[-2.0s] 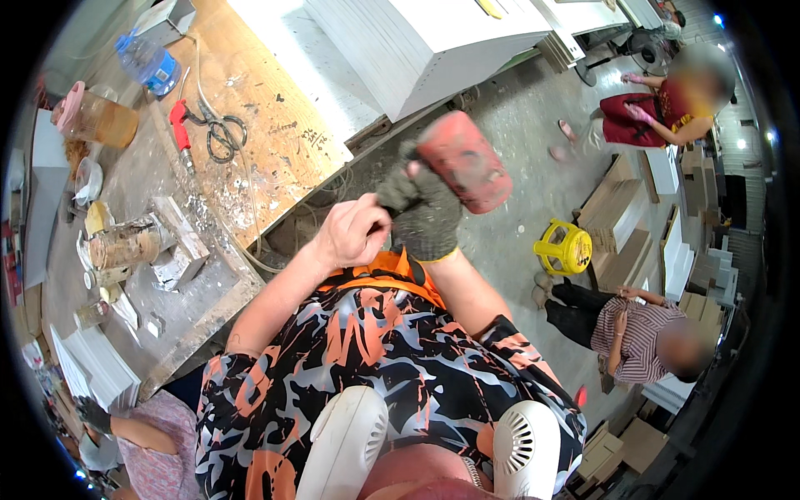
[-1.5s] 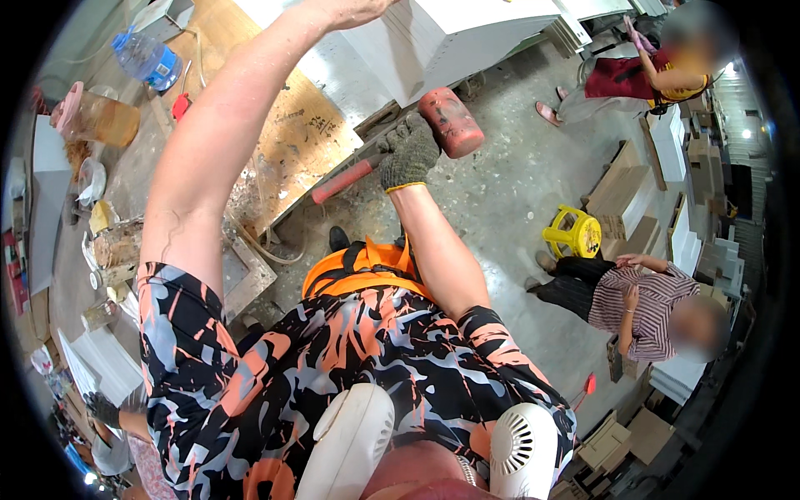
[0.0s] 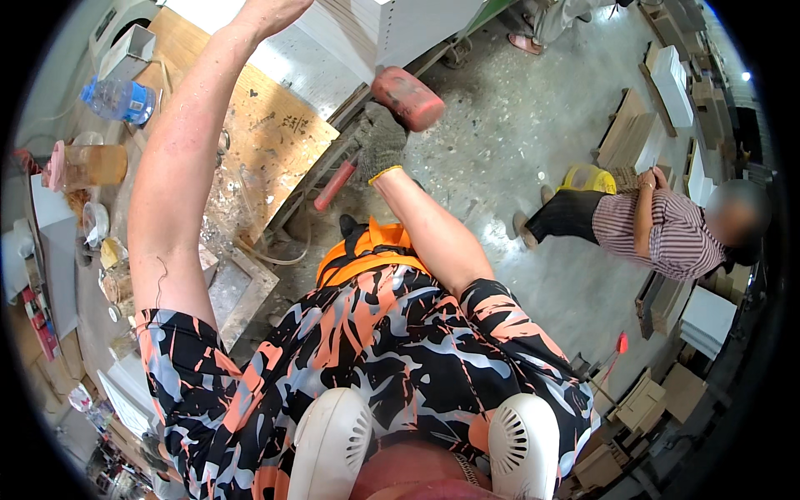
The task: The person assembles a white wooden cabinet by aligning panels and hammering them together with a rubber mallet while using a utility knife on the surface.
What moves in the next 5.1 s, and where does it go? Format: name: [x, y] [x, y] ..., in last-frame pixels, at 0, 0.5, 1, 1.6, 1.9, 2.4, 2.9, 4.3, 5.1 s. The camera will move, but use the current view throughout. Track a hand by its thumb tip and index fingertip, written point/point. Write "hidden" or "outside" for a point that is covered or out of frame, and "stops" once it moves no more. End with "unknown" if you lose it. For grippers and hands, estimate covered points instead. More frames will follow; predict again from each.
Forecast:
red rubber mallet: [389, 120] [378, 116] [377, 123] [379, 131] [373, 131] [373, 131] [367, 133] [334, 151] [249, 148]
right hand: [368, 110]/[363, 115] [359, 112]/[358, 122] [361, 116]/[359, 124] [365, 117]/[365, 129] [360, 119]/[361, 126] [363, 117]/[361, 124] [359, 122]/[359, 130] [326, 154]/[334, 132] [269, 135]/[260, 111]

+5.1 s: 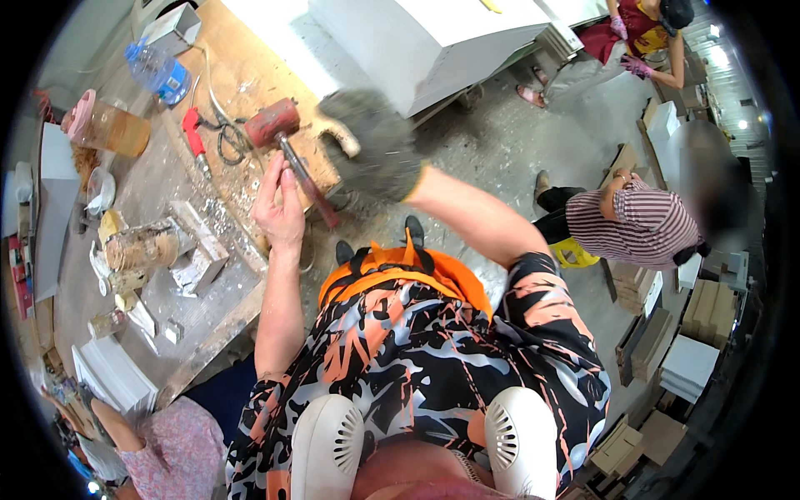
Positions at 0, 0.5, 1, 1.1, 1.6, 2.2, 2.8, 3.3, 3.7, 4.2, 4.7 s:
thin dark metal knife blade: hidden outside [416, 128] [408, 120] [401, 119] hidden hidden [404, 107] [402, 114] hidden hidden
left hand: [286, 171]/[280, 154] [342, 60]/[340, 36] outside outside outside outside outside outside outside outside outside
right hand: [328, 130]/[327, 107] outside/[494, 1] [423, 137]/[420, 126] [420, 130]/[419, 120] [428, 114]/[426, 99] [438, 99]/[444, 87] [453, 97]/[444, 78] [429, 118]/[428, 106] [436, 109]/[439, 90] [452, 72]/[455, 56] [459, 67]/[456, 42]

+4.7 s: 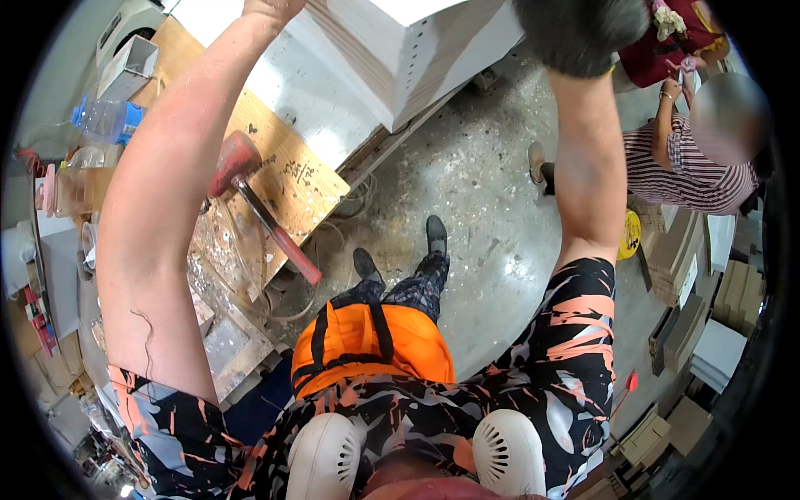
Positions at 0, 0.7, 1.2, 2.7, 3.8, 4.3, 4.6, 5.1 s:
left hand: outside [363, 4]/outside [359, 39]/outside [364, 34]/outside [365, 31]/outside [378, 40]/outside stops
right hand: [457, 57]/[446, 18] outside outside [439, 89]/[439, 68] outside outside stops

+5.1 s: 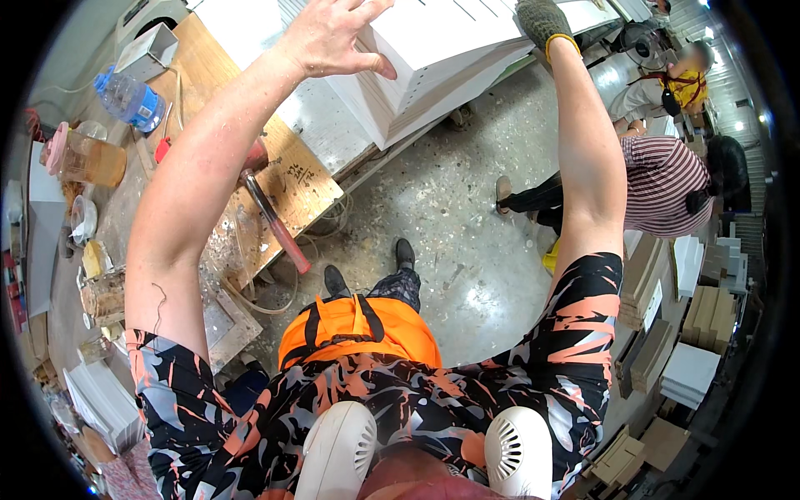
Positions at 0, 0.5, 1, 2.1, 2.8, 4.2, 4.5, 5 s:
thin dark metal knife blade: hidden hidden hidden [378, 129] [389, 117] [388, 132] [378, 155] [368, 164]
left hand: [382, 73]/outside [376, 75]/outside [373, 76]/[378, 2] outside [360, 2]/outside outside stops
right hand: [524, 8]/[530, 10] [524, 8]/[528, 11] [523, 12]/[529, 14] [415, 126]/[403, 115] [423, 107]/[418, 92] [409, 142]/[411, 126] [400, 162]/[397, 148] [397, 159]/[395, 148]

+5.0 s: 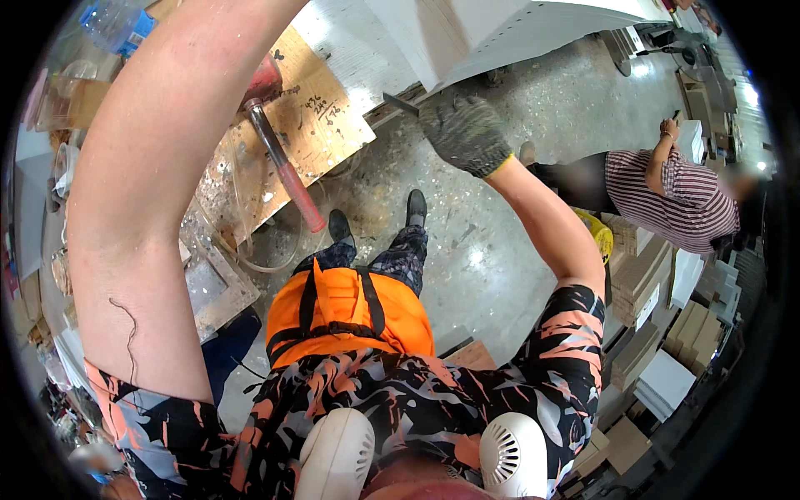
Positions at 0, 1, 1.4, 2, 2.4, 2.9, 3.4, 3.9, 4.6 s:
thin dark metal knife blade: [408, 106] hidden hidden hidden hidden hidden [430, 96] [416, 101] [414, 90]
right hand: [444, 106]/[445, 92] [493, 60]/[485, 44] [565, 16]/[570, 6] [570, 22]/outside [525, 67]/[522, 36] [493, 81]/[496, 55] [458, 110]/[466, 106] [451, 100]/[447, 89] [436, 103]/[437, 92]

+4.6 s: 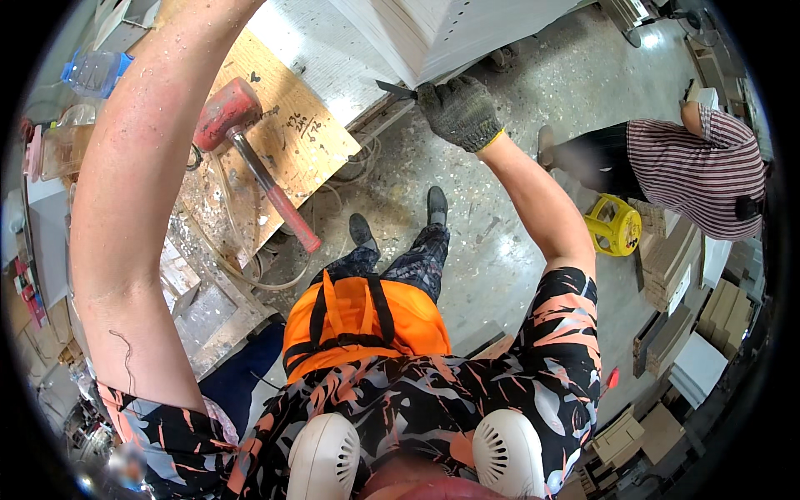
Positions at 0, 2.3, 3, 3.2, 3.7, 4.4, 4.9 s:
thin dark metal knife blade: [401, 90] hidden hidden hidden [432, 63] [413, 73] outside
right hand: [428, 100]/[426, 88] [457, 90]/[452, 63] [534, 13]/outside [526, 0]/outside [485, 44]/[484, 26] [447, 93]/[448, 80] [600, 15]/outside

